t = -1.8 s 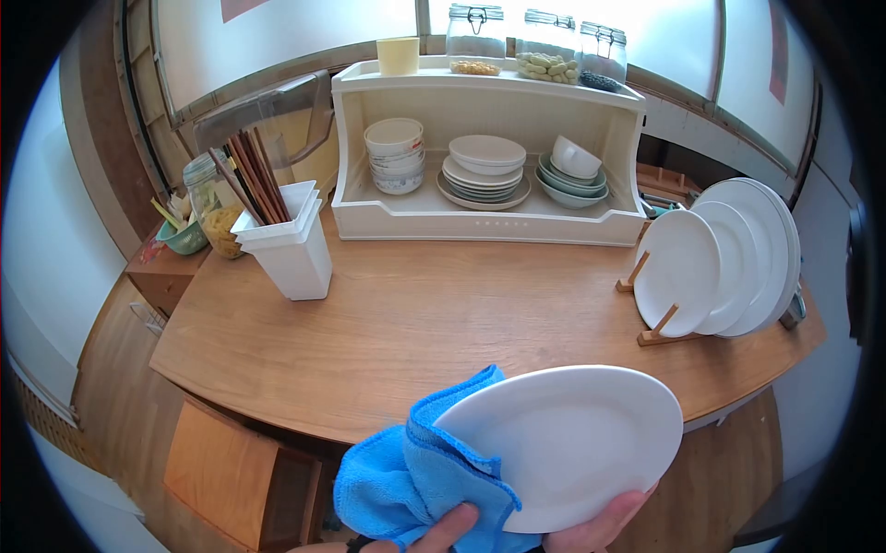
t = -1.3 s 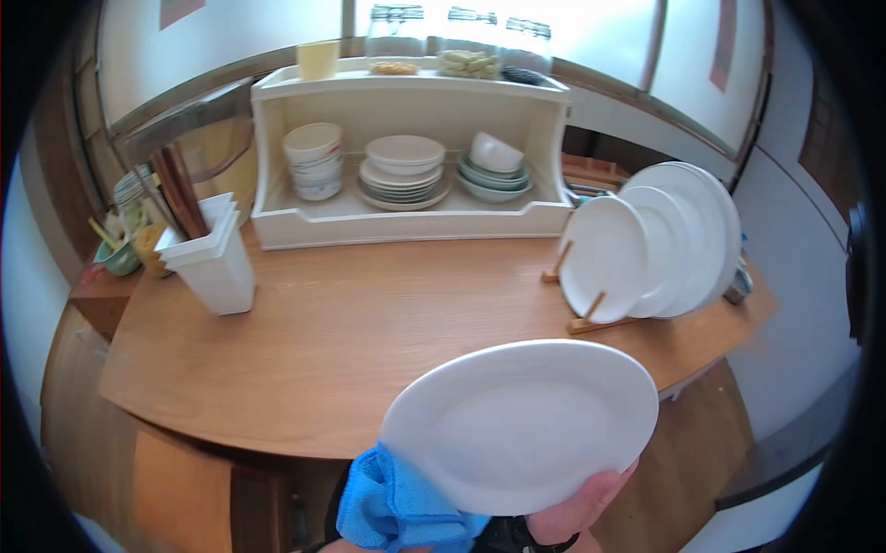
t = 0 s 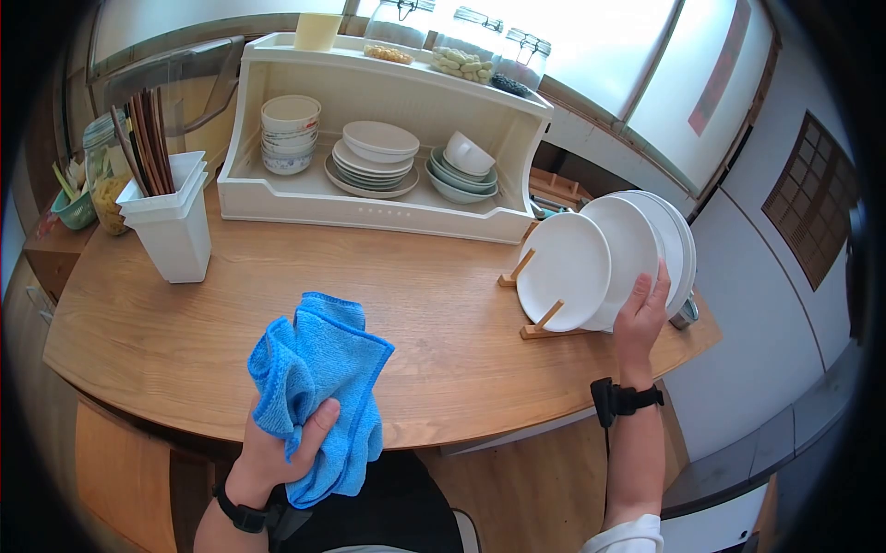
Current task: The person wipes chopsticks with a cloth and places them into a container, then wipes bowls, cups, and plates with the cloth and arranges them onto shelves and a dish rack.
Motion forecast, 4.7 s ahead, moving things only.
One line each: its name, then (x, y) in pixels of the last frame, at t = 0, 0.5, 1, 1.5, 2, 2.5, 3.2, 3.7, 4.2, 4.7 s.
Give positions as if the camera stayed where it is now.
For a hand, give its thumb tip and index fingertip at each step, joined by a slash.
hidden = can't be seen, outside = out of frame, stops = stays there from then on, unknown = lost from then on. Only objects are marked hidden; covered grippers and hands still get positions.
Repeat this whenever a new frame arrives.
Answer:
blue cleaning cloth: (321, 391) (321, 391) (320, 392) (319, 394) (319, 394) (322, 390) (327, 480) (278, 466) (299, 503) (335, 492)
round white plate: (615, 263) (604, 266) (578, 273) stops
round white plate: (563, 271) (563, 271) (563, 271) (563, 271) (558, 269) (630, 241) (458, 488) (429, 478) (439, 471) (445, 491)
left hand: (335, 408)/(322, 380) (334, 409)/(320, 378) (332, 411)/(314, 376) (332, 411)/(318, 387) (333, 412)/(319, 395) (338, 413)/(321, 396) (329, 513)/(355, 467) (337, 507)/(329, 451) (317, 482)/(315, 442) (306, 535)/(301, 504)
right hand: (646, 275)/(658, 253) (617, 271)/(625, 251) (613, 270)/(626, 244) (594, 272)/(613, 253) (581, 276)/(600, 245) (670, 276)/(695, 251) (507, 486)/(505, 421) (512, 521)/(493, 425) (518, 509)/(493, 462) (506, 523)/(476, 444)

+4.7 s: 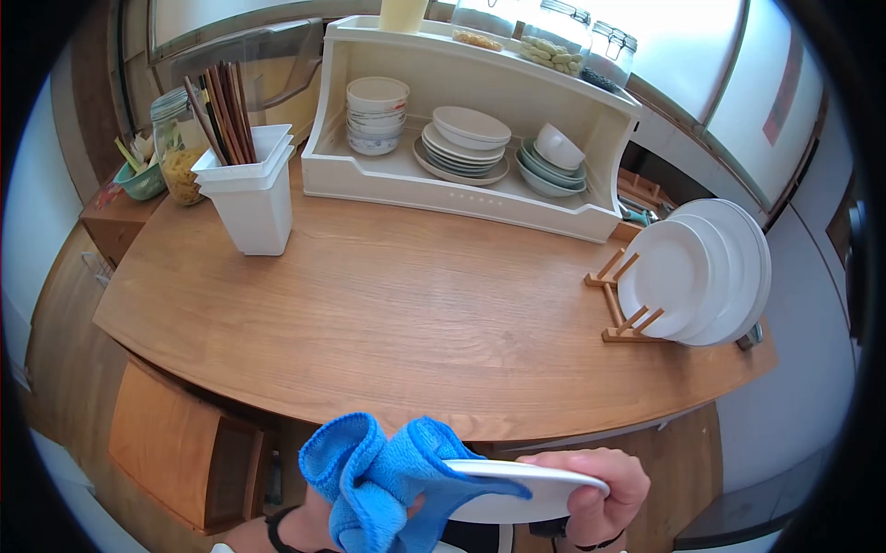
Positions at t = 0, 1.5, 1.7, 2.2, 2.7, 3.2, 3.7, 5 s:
blue cleaning cloth: (392, 480) (438, 487) (411, 432) (411, 458) (349, 475) (340, 524) (299, 439) (417, 459)
round white plate: (509, 491) (513, 417) (499, 426) (503, 402) (452, 424) (420, 434) (434, 444) (480, 408)
left hand: (352, 519)/(354, 488) (473, 531)/(505, 492) (435, 474)/(437, 412) (430, 477)/(411, 411) (354, 472)/(362, 422) (339, 470)/(359, 423) (335, 458)/(345, 414) (443, 497)/(454, 442)
right hand: (588, 531)/(570, 446) (600, 466)/(574, 408) (605, 470)/(552, 420) (616, 446)/(568, 403) (576, 477)/(532, 429) (540, 451)/(508, 421) (551, 450)/(516, 411) (561, 463)/(534, 420)

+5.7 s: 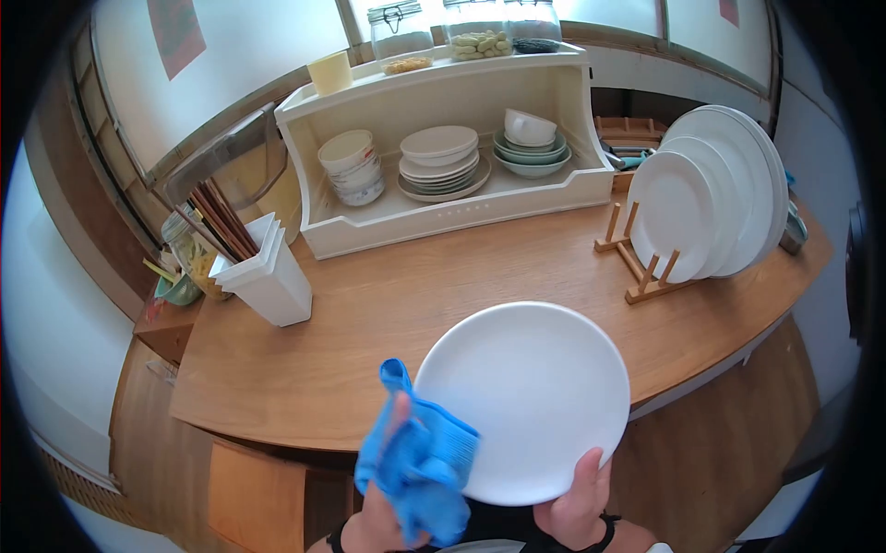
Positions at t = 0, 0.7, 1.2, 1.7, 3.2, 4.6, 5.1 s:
blue cleaning cloth: (418, 459) (354, 478) (357, 466) (354, 482) (379, 428) (440, 445) (461, 466)
round white plate: (521, 402) (466, 444) (463, 470) (484, 446) (485, 415) (530, 403) (545, 392)
left hand: (443, 484)/(419, 425) (402, 484)/(424, 432) (389, 490)/(409, 437) (385, 498)/(387, 448) (401, 434)/(396, 399) (486, 487)/(461, 415) (504, 533)/(510, 480)
right hand: (603, 451)/(584, 406) (558, 484)/(540, 427) (547, 448)/(537, 419) (554, 450)/(547, 422) (603, 458)/(585, 367) (627, 455)/(600, 391) (649, 434)/(601, 386)

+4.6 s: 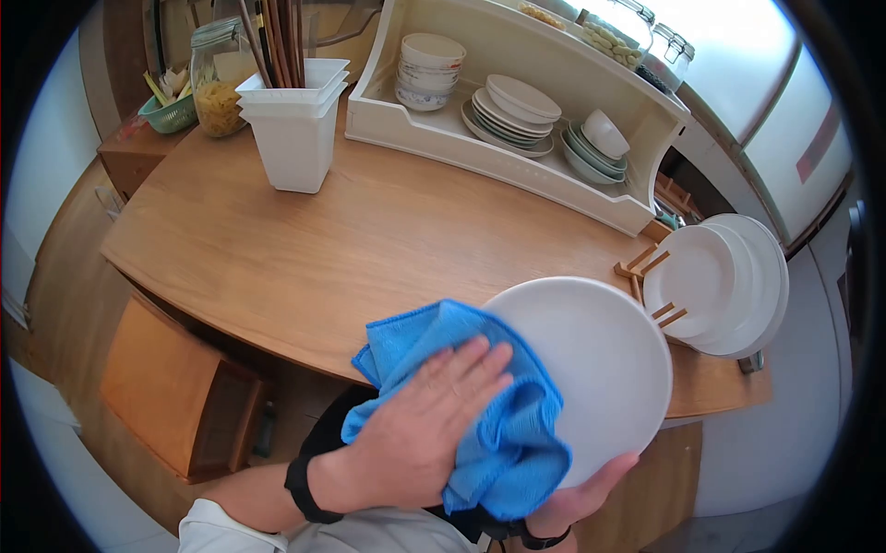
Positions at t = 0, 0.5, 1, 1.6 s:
blue cleaning cloth: (464, 401) (462, 430) (379, 420) (412, 479)
round white plate: (568, 384) (576, 378) (530, 381) (545, 393)
left hand: (496, 461)/(509, 376) (489, 514)/(525, 459) (436, 460)/(452, 410) (459, 468)/(469, 411)
right hand: (634, 462)/(611, 396) (647, 449)/(616, 392) (597, 448)/(573, 396) (627, 419)/(599, 380)

